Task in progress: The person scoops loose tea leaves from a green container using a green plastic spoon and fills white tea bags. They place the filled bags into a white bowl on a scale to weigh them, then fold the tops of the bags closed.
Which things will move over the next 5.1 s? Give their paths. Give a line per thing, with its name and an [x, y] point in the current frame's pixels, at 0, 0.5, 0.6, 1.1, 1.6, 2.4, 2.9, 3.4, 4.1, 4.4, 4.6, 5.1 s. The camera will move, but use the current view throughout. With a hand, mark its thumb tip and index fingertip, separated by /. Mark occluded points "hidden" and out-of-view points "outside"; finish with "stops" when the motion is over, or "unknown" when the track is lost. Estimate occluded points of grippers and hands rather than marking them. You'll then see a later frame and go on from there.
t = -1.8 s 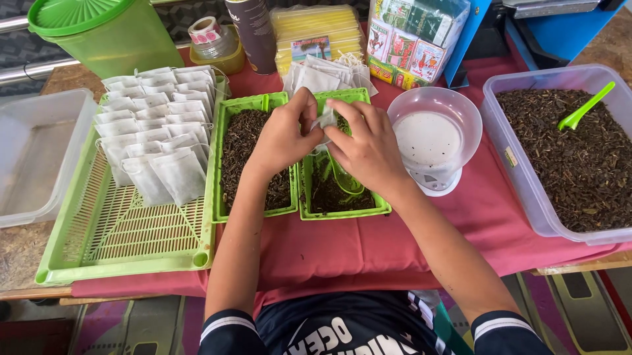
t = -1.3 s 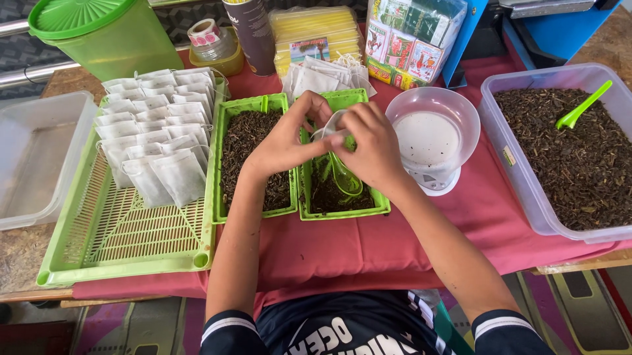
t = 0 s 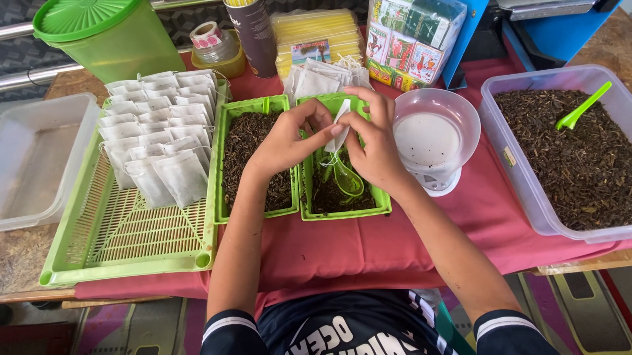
white drawstring tea bag: [339, 128] [329, 128] [330, 128] [335, 142] [326, 127] [313, 116] [304, 108] [313, 109] [313, 109] [312, 109] [311, 113] [315, 127]
green plastic spoon: [343, 173] [343, 173] [343, 173] [343, 173] [343, 173] [336, 165] [325, 168] [323, 176] [326, 179] [327, 170] [336, 152] [370, 118]
left hand: [339, 130]/[334, 125] [319, 118]/[314, 111] [316, 121]/[317, 108] [329, 126]/[322, 128] [322, 113]/[321, 97] [304, 94]/[307, 87] [291, 91]/[301, 77] [300, 96]/[308, 91] [301, 99]/[308, 89] [299, 99]/[305, 86] [302, 101]/[307, 94] [318, 118]/[329, 116]
right hand: [347, 125]/[343, 131] [349, 128]/[344, 131] [351, 128]/[345, 130] [356, 124]/[352, 125] [351, 125]/[341, 118] [334, 152]/[329, 129] [323, 156]/[320, 151] [322, 160]/[318, 153] [327, 156]/[320, 145] [334, 141]/[330, 115] [352, 119]/[353, 94] [403, 92]/[408, 80]

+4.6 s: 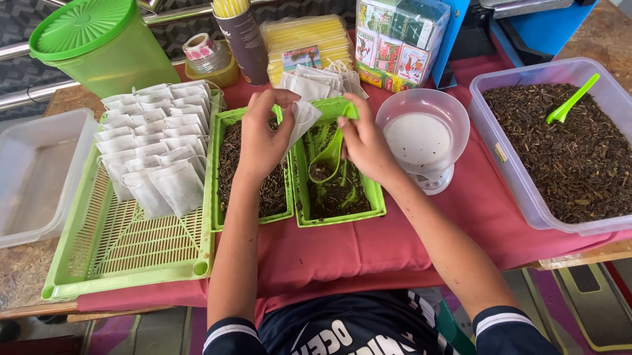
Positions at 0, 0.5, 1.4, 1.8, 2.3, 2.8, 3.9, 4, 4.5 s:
white drawstring tea bag: [302, 118] [307, 133] [315, 142] [314, 141] [314, 147] [310, 134] [291, 117] stops
green plastic spoon: [330, 156] [360, 121] [363, 120] [353, 122] [336, 123] [336, 111] [339, 125] [335, 133] [324, 164]
left hand: [293, 108]/[297, 100] [309, 123]/[320, 121] [316, 132]/[325, 128] [318, 132]/[329, 130] [314, 131]/[322, 124] [301, 118]/[306, 103] [276, 101]/[280, 91] stops
right hand: [344, 123]/[343, 98] [392, 94]/[396, 81] [395, 96]/[399, 84] [372, 101]/[376, 91] [334, 129]/[330, 122] [356, 112]/[349, 105] [348, 111]/[344, 106] [341, 122]/[336, 118] [322, 148]/[319, 141]

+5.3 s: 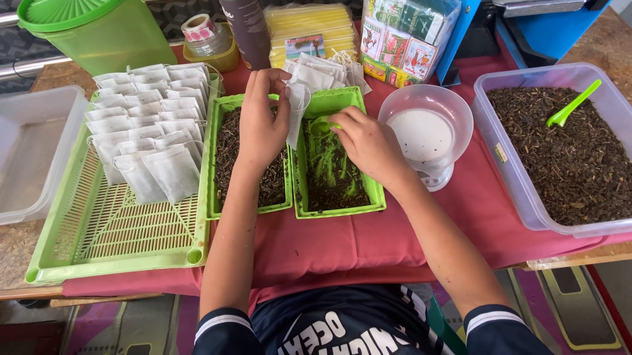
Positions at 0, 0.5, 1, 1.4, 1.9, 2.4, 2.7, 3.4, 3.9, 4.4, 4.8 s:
white drawstring tea bag: [296, 109] [296, 109] [296, 110] [297, 111] [296, 111] [297, 111] [296, 111] [296, 112] [313, 121] [314, 131] [311, 129]
green plastic spoon: [324, 126] [328, 121] [325, 140] [326, 174] [337, 152] [322, 177] [320, 177] [326, 155] [367, 107] [359, 110] [342, 117]
left hand: [285, 92]/[287, 80] [285, 92]/[286, 79] [284, 93]/[286, 80] [284, 93]/[287, 81] [285, 93]/[287, 81] [286, 94]/[287, 81] [285, 94]/[286, 81] [285, 95]/[287, 82] [308, 110]/[314, 97] [311, 112]/[319, 101] [305, 108]/[314, 98]
right hand: [336, 128]/[329, 126] [340, 123]/[335, 124] [341, 134]/[335, 131] [339, 156]/[330, 162] [339, 136]/[338, 133] [318, 160]/[320, 161] [321, 157]/[324, 161] [337, 129]/[331, 130] [398, 84]/[388, 91] [383, 94]/[375, 97] [354, 119]/[348, 111]

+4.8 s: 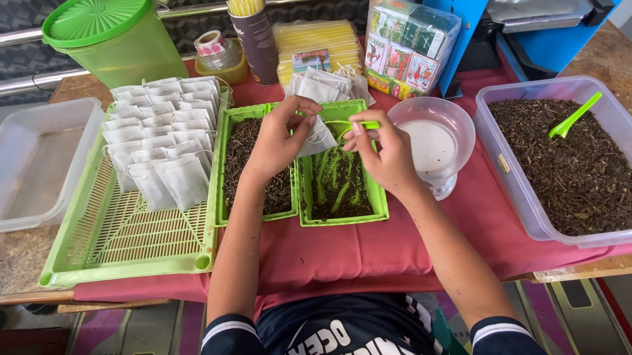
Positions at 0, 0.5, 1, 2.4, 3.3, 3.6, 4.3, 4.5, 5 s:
white drawstring tea bag: [316, 138] [305, 116] [299, 113] stops
green plastic spoon: [346, 127] [357, 109] [341, 124] [341, 153] [327, 171] [319, 160] [324, 153] [316, 160] [317, 186]
left hand: [310, 118]/[319, 109] [288, 101]/[297, 93] [281, 97]/[287, 89] stops
right hand: [357, 129]/[351, 122] [380, 113]/[374, 103] [356, 138]/[343, 127] [339, 137]/[339, 134] [331, 151]/[325, 146] [327, 162]/[321, 156] [334, 145]/[330, 141] [320, 160]/[323, 154] [316, 173]/[323, 172]

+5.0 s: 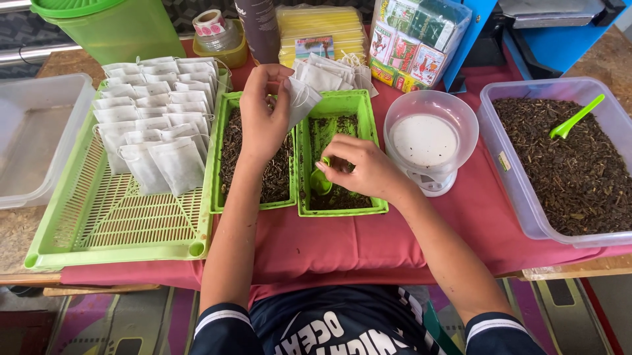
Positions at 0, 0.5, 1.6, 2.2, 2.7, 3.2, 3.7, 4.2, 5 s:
green plastic spoon: [320, 177] [334, 151] [325, 172] [343, 148] [349, 139] [344, 165] [349, 181] [332, 176] [328, 175]
right hand: [319, 165]/[327, 164] [333, 140]/[336, 134] [327, 156]/[341, 157] [341, 140]/[339, 135] [347, 134]/[346, 127] [338, 145]/[334, 142] [333, 155]/[334, 153] [328, 160]/[334, 165] [335, 152]/[330, 160]

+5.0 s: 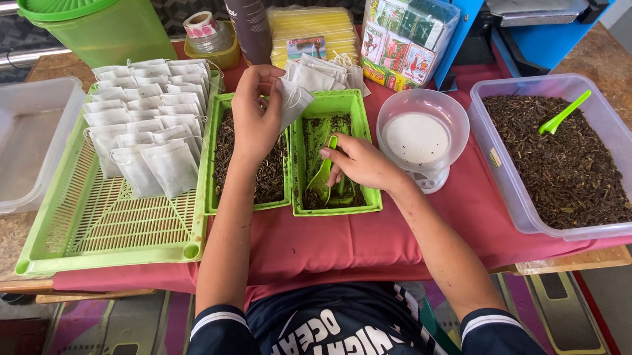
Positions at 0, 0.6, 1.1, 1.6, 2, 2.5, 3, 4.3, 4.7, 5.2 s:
white drawstring tea bag: [294, 102] [294, 101] [300, 107] [314, 128] [312, 131] [307, 128] [296, 113] stops
green plastic spoon: [322, 174] [321, 173] [343, 133] [366, 110] [355, 110] [348, 101] [354, 110] [342, 163] [324, 180] [320, 177]
left hand: [276, 84]/[281, 74] [275, 83]/[281, 76] [286, 90]/[292, 80] [309, 113]/[319, 102] [303, 113]/[309, 107] [301, 105]/[300, 102] [278, 91]/[278, 86] stops
right hand: [329, 151]/[324, 159] [325, 146]/[335, 151] [362, 106]/[370, 119] [402, 89]/[393, 95] [386, 98]/[379, 98] [375, 114]/[365, 103] [373, 102]/[368, 99] [333, 134]/[348, 142] [314, 154]/[339, 160] [312, 154]/[332, 162]

